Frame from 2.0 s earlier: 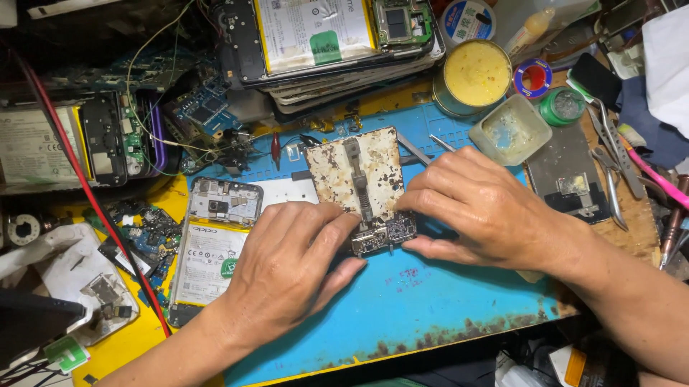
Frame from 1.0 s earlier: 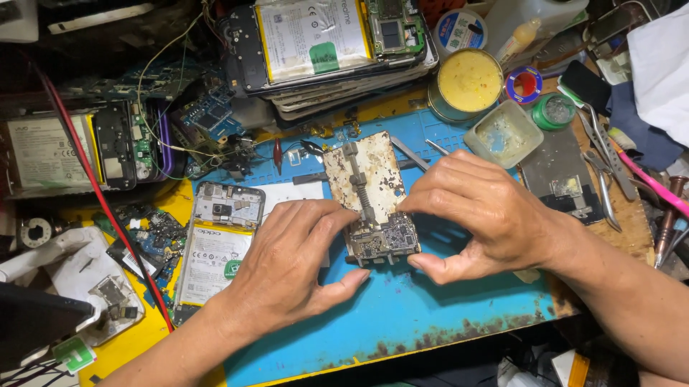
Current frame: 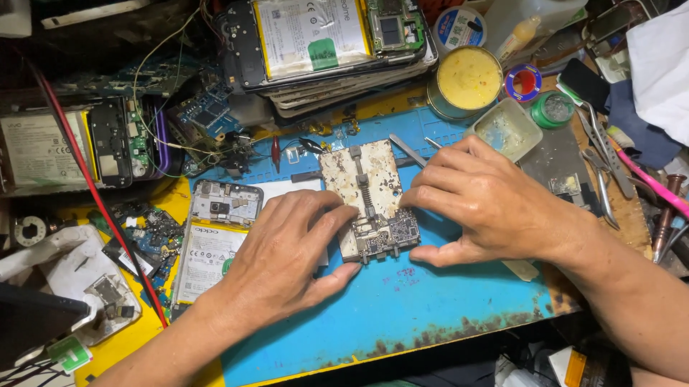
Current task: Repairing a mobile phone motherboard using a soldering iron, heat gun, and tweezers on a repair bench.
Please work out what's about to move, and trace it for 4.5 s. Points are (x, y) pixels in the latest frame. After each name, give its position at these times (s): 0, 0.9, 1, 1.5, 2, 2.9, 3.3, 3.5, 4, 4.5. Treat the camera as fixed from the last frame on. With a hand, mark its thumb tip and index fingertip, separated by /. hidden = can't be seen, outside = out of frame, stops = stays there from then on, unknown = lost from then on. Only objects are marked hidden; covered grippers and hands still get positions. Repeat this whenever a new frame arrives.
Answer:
left hand: (356, 266)/(351, 213) (343, 263)/(346, 220) (344, 264)/(340, 226) (347, 258)/(327, 245) (341, 255)/(330, 248) (354, 266)/(348, 210) (354, 263)/(348, 220) (355, 264)/(347, 220) (348, 267)/(351, 213) (338, 267)/(351, 216)
right hand: (407, 257)/(409, 202) (406, 253)/(406, 206) (406, 254)/(405, 206) (407, 249)/(407, 207) (418, 249)/(414, 202) (408, 256)/(401, 207) (410, 252)/(404, 211) (409, 251)/(403, 210) (447, 190)/(457, 164) (485, 124)/(488, 128)

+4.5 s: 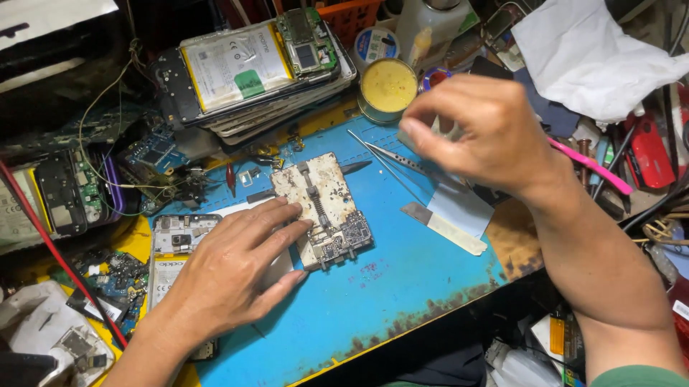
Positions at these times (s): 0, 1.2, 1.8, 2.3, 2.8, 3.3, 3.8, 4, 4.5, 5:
plain steel tweezers: (382, 162) (592, 175) (577, 171) (576, 171) (575, 173) (575, 172) (495, 219) (443, 225) (433, 232) (433, 235)
right hand: (405, 122)/(409, 125) (569, 173)/(584, 164) (555, 169)/(569, 162) (553, 167)/(562, 162) (550, 170)/(560, 162) (553, 168)/(563, 162) (471, 224)/(480, 215) (422, 233)/(426, 222) (410, 238)/(412, 227) (412, 239)/(414, 230)

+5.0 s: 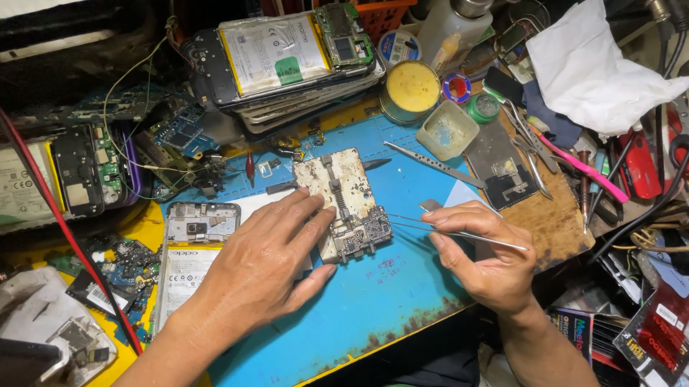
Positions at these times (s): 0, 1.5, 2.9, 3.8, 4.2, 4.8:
right hand: (433, 236)/(437, 227) (445, 230)/(453, 221) (433, 242)/(435, 234) (441, 234)/(447, 226) (439, 234)/(444, 224) (445, 229)/(460, 214)

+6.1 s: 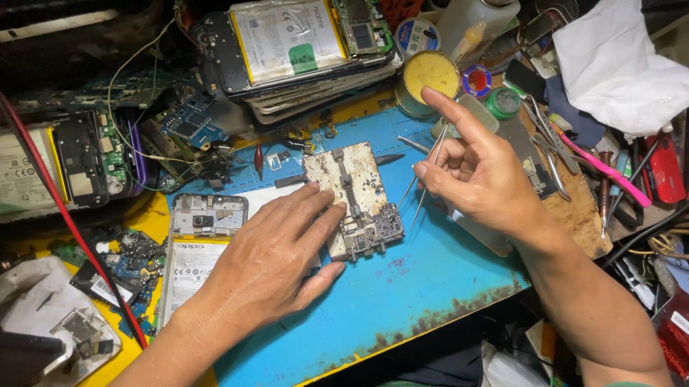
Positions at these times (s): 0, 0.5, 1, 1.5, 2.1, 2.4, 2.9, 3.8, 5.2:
plain steel tweezers: (428, 170) (425, 170) (429, 168) (428, 171) (527, 106) (596, 93) (518, 115) stops
left hand: (341, 267)/(341, 208) (343, 266)/(341, 208) (342, 268)/(340, 209) (342, 269)/(340, 210) (343, 269)/(342, 208) (344, 267)/(342, 206) (343, 267)/(345, 205) (345, 283)/(344, 206) (348, 280)/(344, 205)
right hand: (418, 172)/(429, 91) (415, 169)/(424, 92) (419, 166)/(428, 89) (417, 170)/(424, 95) (496, 111)/(610, 35) (545, 87)/(557, 83) (492, 111)/(500, 117) (484, 108)/(493, 127) (486, 106)/(495, 112)

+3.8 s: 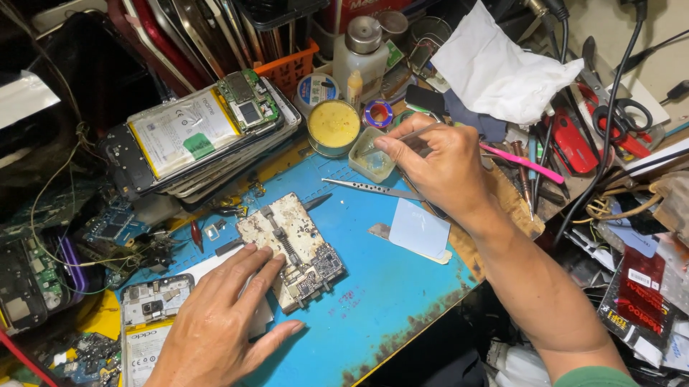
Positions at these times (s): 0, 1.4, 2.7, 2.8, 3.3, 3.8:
plain steel tweezers: (407, 137) (405, 138) (318, 226) (283, 260) (245, 261) (228, 278)
left hand: (301, 328)/(282, 256) (301, 326)/(281, 256) (280, 306)/(251, 251) (283, 308)/(260, 262) (291, 302)/(287, 281) (271, 279)/(271, 269)
right hand: (377, 141)/(392, 153) (378, 138)/(388, 142) (291, 255)/(293, 227) (250, 282)/(266, 264) (232, 289)/(268, 276) (333, 226)/(306, 161)

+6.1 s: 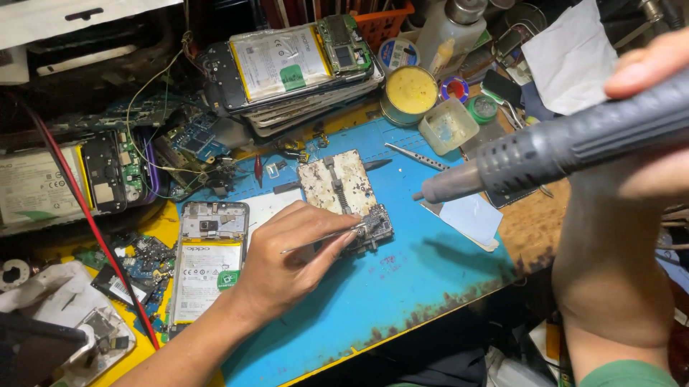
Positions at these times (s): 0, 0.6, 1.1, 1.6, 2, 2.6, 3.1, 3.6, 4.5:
plain steel tweezers: (325, 238) (326, 237) (328, 237) (329, 240) (329, 241) (328, 241) (326, 239) (325, 237) (311, 227)
black hot air gun: (571, 143) (540, 108) (525, 119) (519, 135) (520, 145) (515, 143) (515, 137) (514, 139) (508, 139)
left hand: (353, 237)/(359, 223) (354, 236)/(358, 223) (353, 235)/(356, 222) (353, 237)/(357, 223) (354, 238)/(356, 222) (354, 236)/(358, 223) (353, 237)/(357, 221) (355, 236)/(357, 221) (337, 224)/(332, 225)
right hand: outside/(617, 88) (656, 73)/(531, 81) (627, 73)/(512, 104) (616, 131)/(516, 126) (610, 144)/(512, 132) (604, 143)/(511, 129) (592, 133)/(504, 133) (602, 131)/(505, 132) (586, 132)/(488, 135)

